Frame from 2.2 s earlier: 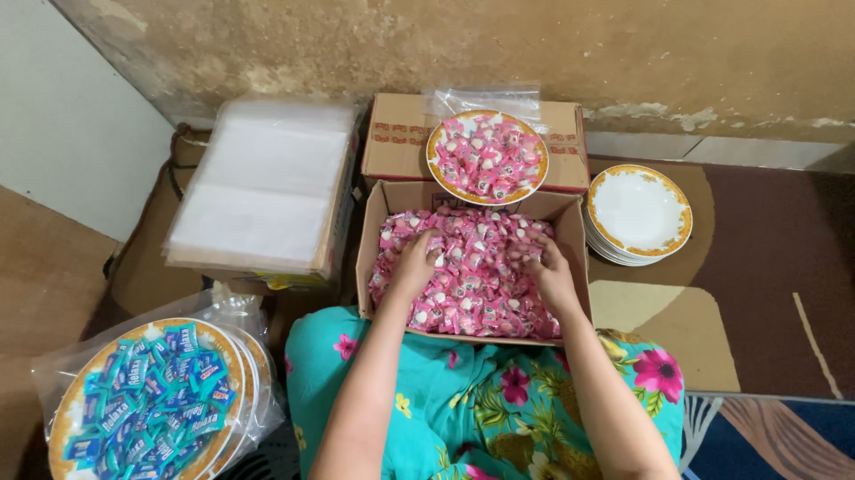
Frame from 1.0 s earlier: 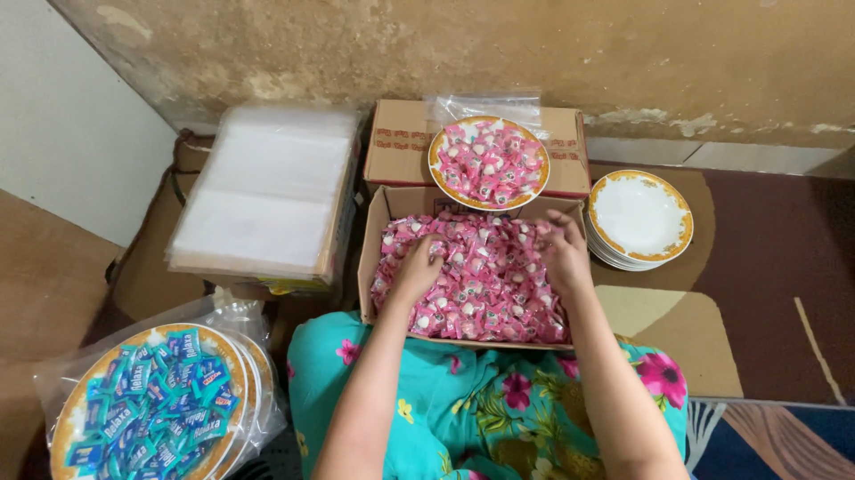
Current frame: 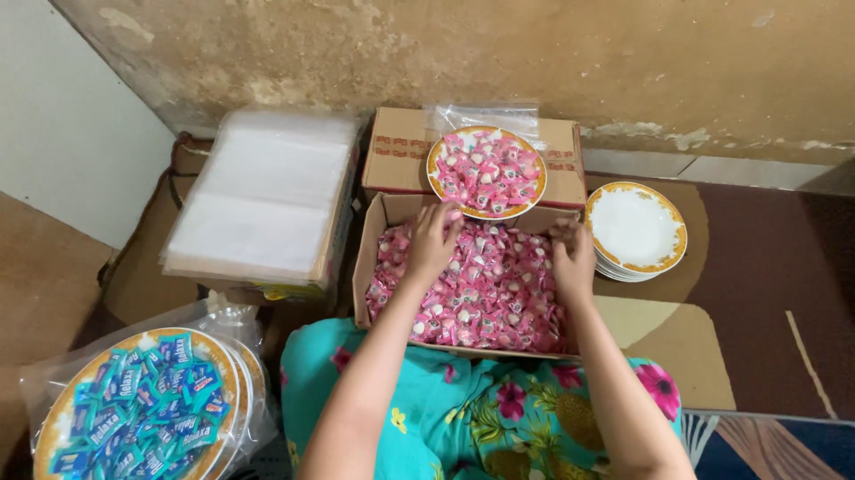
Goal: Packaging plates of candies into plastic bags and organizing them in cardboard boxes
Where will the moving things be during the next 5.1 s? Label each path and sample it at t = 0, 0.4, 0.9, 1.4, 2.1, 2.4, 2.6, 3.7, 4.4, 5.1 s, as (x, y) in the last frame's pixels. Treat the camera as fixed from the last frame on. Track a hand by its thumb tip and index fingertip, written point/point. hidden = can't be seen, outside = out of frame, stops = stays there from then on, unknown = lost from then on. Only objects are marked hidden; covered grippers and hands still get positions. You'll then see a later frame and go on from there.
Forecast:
gold-rimmed plate of pink candies: (486, 172) (486, 172) (486, 172) (489, 169) (486, 174) (494, 201) (505, 212) (494, 199) (488, 197) (471, 197)
clear plastic bag: (484, 119) (484, 119) (484, 119) (484, 119) (484, 119) (463, 130) (470, 144) (468, 160) (476, 176) (469, 196)
left hand: (464, 220)/(461, 206) (469, 181)/(460, 177) (452, 178)/(447, 167) (453, 174)/(447, 153) (422, 149)/(420, 146) (435, 187)/(429, 188) (448, 218)/(443, 219) (452, 232)/(454, 239) (447, 242)/(449, 247) (431, 253)/(432, 256)
right hand: (560, 245)/(561, 222) (534, 243)/(534, 223) (469, 205)/(469, 179) (475, 194)/(477, 169) (501, 200)/(545, 185) (518, 233)/(563, 207) (524, 249)/(577, 225) (514, 239)/(521, 229) (527, 232)/(532, 232) (514, 221)/(510, 225)

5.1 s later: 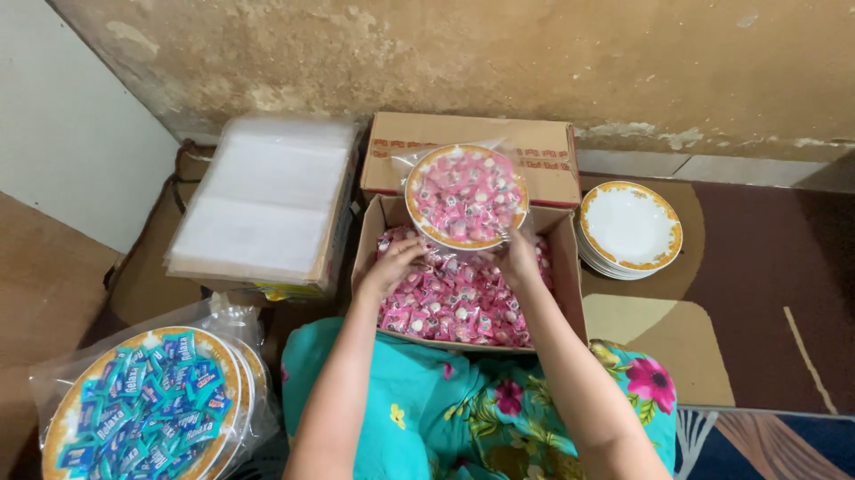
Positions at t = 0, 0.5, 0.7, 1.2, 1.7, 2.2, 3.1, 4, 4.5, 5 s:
gold-rimmed plate of pink candies: (466, 196) (494, 182) (492, 179) (489, 171) (485, 169) (485, 169) (484, 176) (493, 187) (500, 204) (499, 209)
clear plastic bag: (464, 195) (496, 207) (491, 207) (485, 210) (483, 217) (482, 211) (482, 211) (491, 198) (497, 207) (496, 213)
left hand: (427, 251)/(429, 254) (427, 258)/(426, 261) (424, 261)/(422, 266) (415, 272)/(410, 278) (409, 243)/(419, 228) (443, 214)/(439, 211) (421, 224)/(424, 218) (438, 214)/(436, 212) (437, 237)/(439, 241) (433, 223)/(446, 233)
right hand: (508, 218)/(504, 223) (485, 219)/(498, 215) (505, 213)/(518, 210) (493, 203)/(497, 200) (538, 348)/(512, 324) (541, 216)/(552, 211) (533, 223)/(532, 219) (524, 220)/(525, 224) (535, 235)/(534, 238) (537, 241)/(536, 248)

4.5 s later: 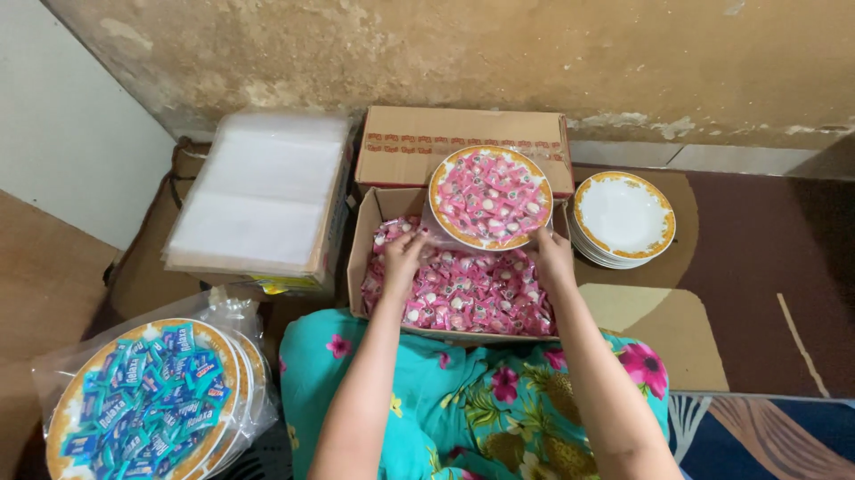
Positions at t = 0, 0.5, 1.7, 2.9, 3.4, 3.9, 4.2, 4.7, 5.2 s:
gold-rimmed plate of pink candies: (490, 197) (490, 204) (462, 234) (482, 247) (432, 252) (301, 295) (184, 396) outside outside
clear plastic bag: (488, 201) (487, 208) (465, 237) (479, 250) (432, 253) (302, 296) (186, 394) outside outside
left hand: (429, 232)/(431, 235) (426, 218)/(439, 228) (413, 234)/(414, 227) (428, 247)/(425, 236) (372, 257)/(378, 248) (217, 329)/(227, 325) (63, 476)/(60, 460) outside outside
right hand: (526, 229)/(525, 232) (528, 235)/(527, 242) (537, 252)/(538, 264) (522, 258)/(531, 242) (479, 259)/(485, 244) (355, 293)/(353, 282) (241, 386)/(238, 373) outside outside

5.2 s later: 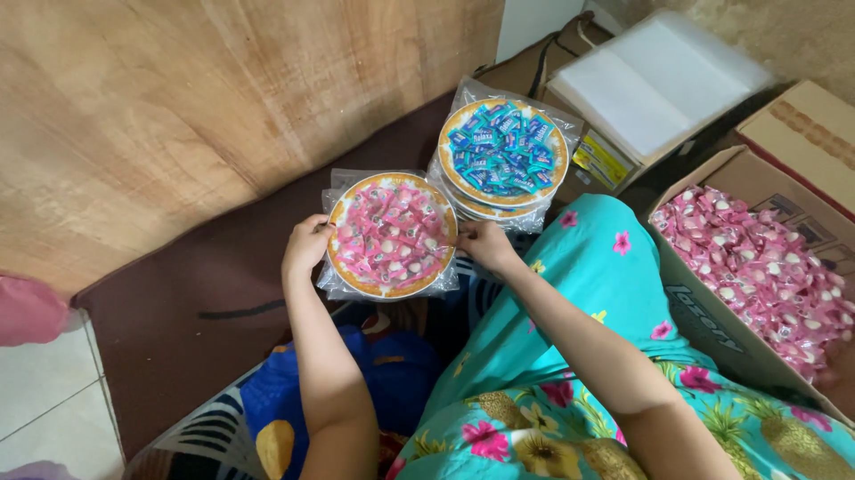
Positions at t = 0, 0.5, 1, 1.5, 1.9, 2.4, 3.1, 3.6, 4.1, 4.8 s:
left hand: (335, 225)/(334, 219) (321, 222)/(317, 212) (484, 168)/(493, 150) (702, 231)/(720, 219) (730, 316)/(771, 293) (727, 257)/(738, 252) (760, 263)/(760, 253) (757, 270)/(748, 260) (755, 267)/(781, 250) (734, 263)/(734, 244)
right hand: (444, 244)/(446, 236) (474, 226)/(467, 221) (637, 226)/(619, 214) (853, 334)/(849, 325) (788, 350)/(829, 317) (784, 320)/(801, 302) (840, 326)/(848, 315) (788, 333)/(805, 319) (818, 322)/(832, 311) (767, 323)/(786, 313)

